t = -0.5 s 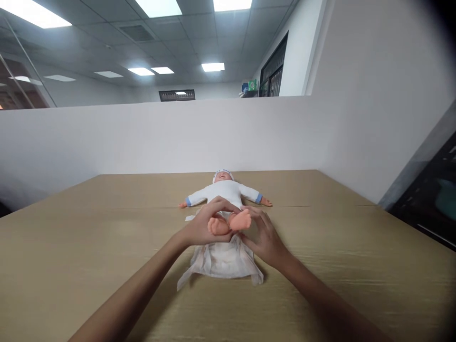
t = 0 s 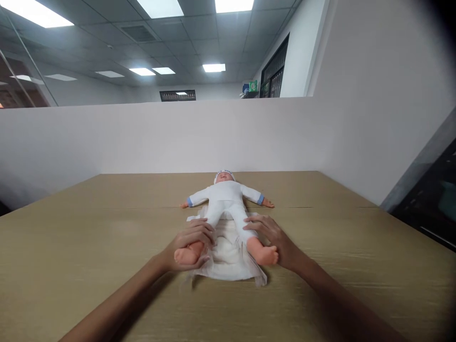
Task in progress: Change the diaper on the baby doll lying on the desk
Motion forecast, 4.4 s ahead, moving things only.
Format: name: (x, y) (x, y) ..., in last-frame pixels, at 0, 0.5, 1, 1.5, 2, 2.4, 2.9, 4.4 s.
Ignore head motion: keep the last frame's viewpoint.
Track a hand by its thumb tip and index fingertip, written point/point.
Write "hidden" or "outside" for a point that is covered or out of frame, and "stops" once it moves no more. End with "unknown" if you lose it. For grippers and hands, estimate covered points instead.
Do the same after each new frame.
white disposable diaper: (227, 247) (227, 247) (227, 247) (226, 246) (225, 240) (224, 216) (226, 214) (228, 239)
left hand: (210, 262)/(214, 250) (195, 274)/(215, 256) (196, 283)/(217, 259) (201, 298)/(217, 258) (209, 255)/(214, 252) (212, 202)/(216, 200) (218, 192)/(221, 196) (208, 214)/(212, 213)
right hand: (257, 243)/(245, 231) (262, 239)/(250, 241) (261, 239)/(249, 242) (254, 289)/(245, 241) (248, 259)/(241, 256) (238, 208)/(237, 202) (235, 195)/(233, 195) (246, 213)/(245, 220)

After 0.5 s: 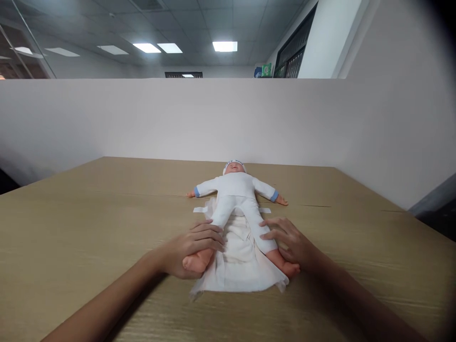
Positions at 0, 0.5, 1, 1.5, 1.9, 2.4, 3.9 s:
white disposable diaper: (239, 249) (239, 249) (240, 245) (238, 238) (237, 211) (236, 208) (240, 236)
left hand: (205, 271)/(227, 255) (206, 282)/(229, 258) (212, 300)/(230, 258) (220, 253)/(226, 250) (224, 195)/(228, 192) (230, 184)/(231, 187) (219, 207)/(222, 206)
right hand: (277, 239)/(265, 240) (277, 239)/(263, 241) (270, 294)/(259, 240) (263, 260)/(255, 256) (253, 204)/(251, 196) (248, 188)/(244, 188) (262, 210)/(258, 217)

